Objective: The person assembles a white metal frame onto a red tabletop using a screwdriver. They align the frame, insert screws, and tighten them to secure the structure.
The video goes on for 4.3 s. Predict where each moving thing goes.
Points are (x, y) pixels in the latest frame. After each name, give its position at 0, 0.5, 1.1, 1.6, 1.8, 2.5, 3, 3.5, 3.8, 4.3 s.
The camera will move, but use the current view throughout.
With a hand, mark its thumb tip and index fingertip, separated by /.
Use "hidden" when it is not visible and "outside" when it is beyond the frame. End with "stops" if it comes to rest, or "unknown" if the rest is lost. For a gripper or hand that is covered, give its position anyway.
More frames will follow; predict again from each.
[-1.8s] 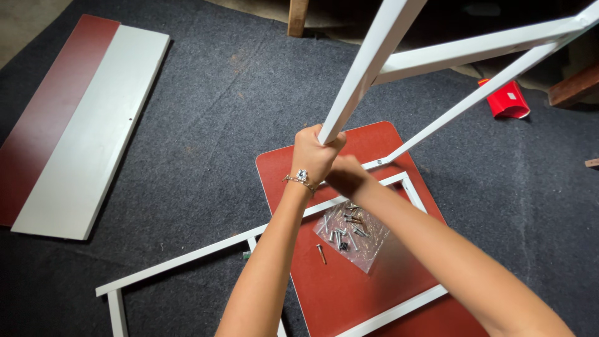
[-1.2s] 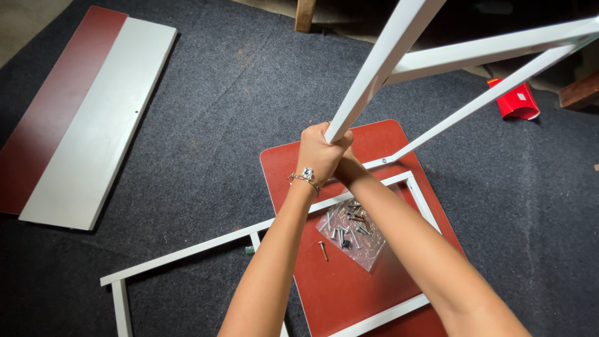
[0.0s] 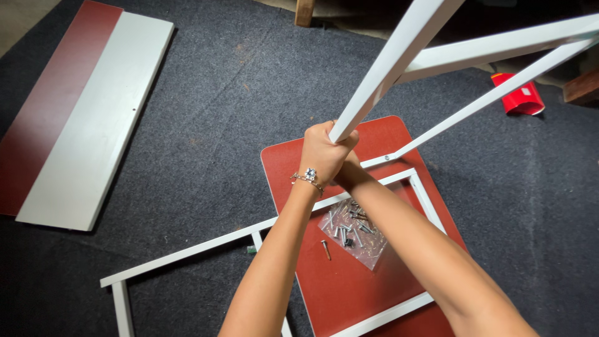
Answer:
right hand: (316, 159)/(319, 155) (320, 169)/(321, 164) (317, 169)/(321, 164) (329, 171)/(325, 169) (330, 164)/(317, 157) (323, 144)/(322, 151) (334, 166)/(321, 159) (321, 163)/(316, 155) (322, 160)/(325, 159) (341, 163)/(328, 158)

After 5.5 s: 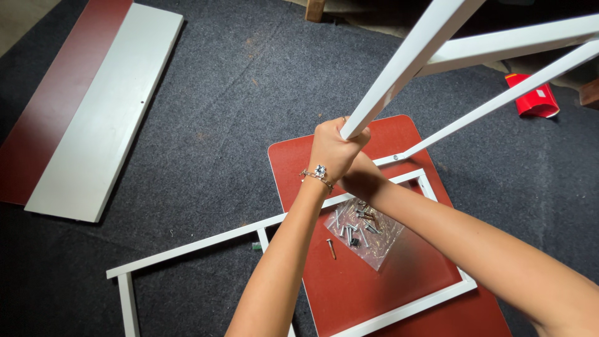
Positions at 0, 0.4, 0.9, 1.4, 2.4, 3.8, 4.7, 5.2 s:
yellow-handled screwdriver: hidden hidden hidden hidden hidden (405, 145) (436, 119) (387, 161)
left hand: (367, 131)/(361, 139) (368, 132)/(362, 141) (368, 132)/(362, 137) (367, 132)/(363, 138) (369, 130)/(365, 134) (307, 189)/(293, 162) (299, 197)/(288, 179) (297, 196)/(294, 181)
right hand: (333, 166)/(329, 162) (327, 164)/(321, 160) (329, 153)/(330, 152) (338, 167)/(332, 162) (327, 160)/(331, 154) (408, 158)/(412, 142) (438, 134)/(442, 120) (392, 172)/(396, 162)

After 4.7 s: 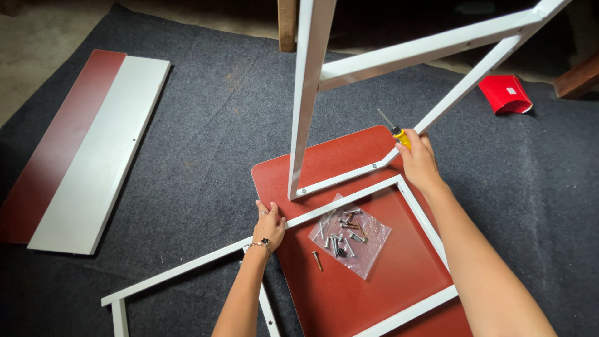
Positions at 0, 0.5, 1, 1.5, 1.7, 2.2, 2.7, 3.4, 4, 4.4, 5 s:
yellow-handled screwdriver: (396, 131) (359, 174) (321, 184) (310, 187) (309, 187) (308, 186) (307, 184) (310, 184) (306, 184) (312, 184) (313, 184)
left hand: (283, 218)/(271, 202) (281, 217)/(277, 203) (291, 217)/(277, 199) (290, 217)/(276, 198) (290, 217)/(276, 199) (279, 229)/(262, 211) (279, 227)/(263, 225) stops
right hand: (399, 144)/(401, 132) (364, 185)/(368, 175) (331, 181)/(332, 182) (313, 182)/(316, 182) (315, 181)/(315, 178) (322, 178)/(319, 177) (319, 178)/(324, 177) (318, 179)/(313, 179) (306, 186)/(300, 182) (312, 173)/(311, 171) (324, 177)/(330, 178)

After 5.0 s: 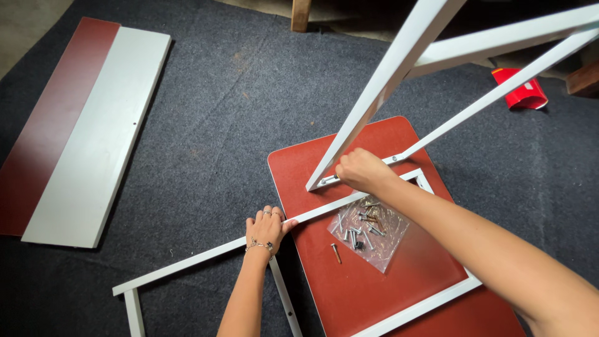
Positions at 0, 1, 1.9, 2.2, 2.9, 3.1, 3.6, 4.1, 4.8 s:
yellow-handled screwdriver: (334, 177) (332, 177) (405, 153) stops
left hand: (296, 221)/(279, 221) (299, 220)/(281, 221) (349, 146)/(340, 146) (342, 148)/(337, 162) (340, 153)/(339, 159) stops
right hand: (346, 170)/(352, 172) (330, 172)/(333, 167) (421, 152)/(422, 154) (417, 148)/(420, 152) (412, 150)/(416, 149) (412, 149)/(414, 139) (414, 146)/(421, 146) (410, 155)/(415, 154) (414, 145)/(418, 141)

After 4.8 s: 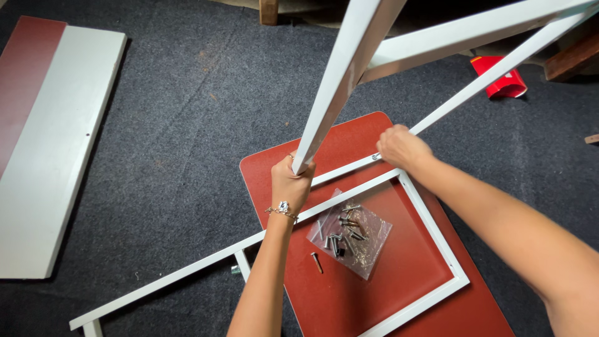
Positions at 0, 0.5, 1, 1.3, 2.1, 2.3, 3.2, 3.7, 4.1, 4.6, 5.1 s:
right hand: (391, 146)/(395, 142) (391, 155)/(396, 150) (395, 148)/(397, 142) (400, 148)/(406, 147) (394, 155)/(393, 151) (399, 149)/(400, 145) (398, 148)/(399, 145) (400, 147)/(403, 147) (391, 146)/(395, 146) (403, 151)/(406, 150) (397, 151)/(404, 153)

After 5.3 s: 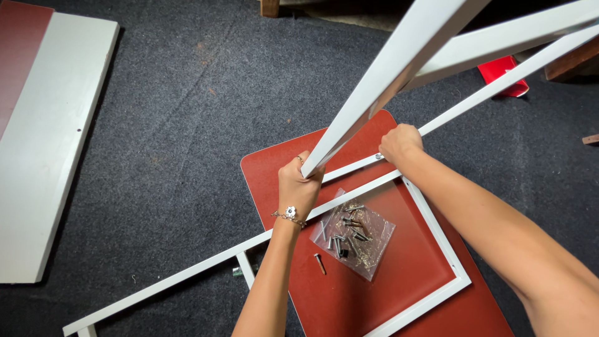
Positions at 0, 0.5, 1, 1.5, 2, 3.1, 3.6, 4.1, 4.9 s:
left hand: (323, 162)/(315, 175) (321, 164)/(321, 166) (320, 164)/(317, 171) (323, 165)/(314, 177) (323, 163)/(314, 176) (319, 164)/(318, 161) (321, 162)/(317, 169) (322, 164)/(315, 173) (322, 162)/(318, 168)

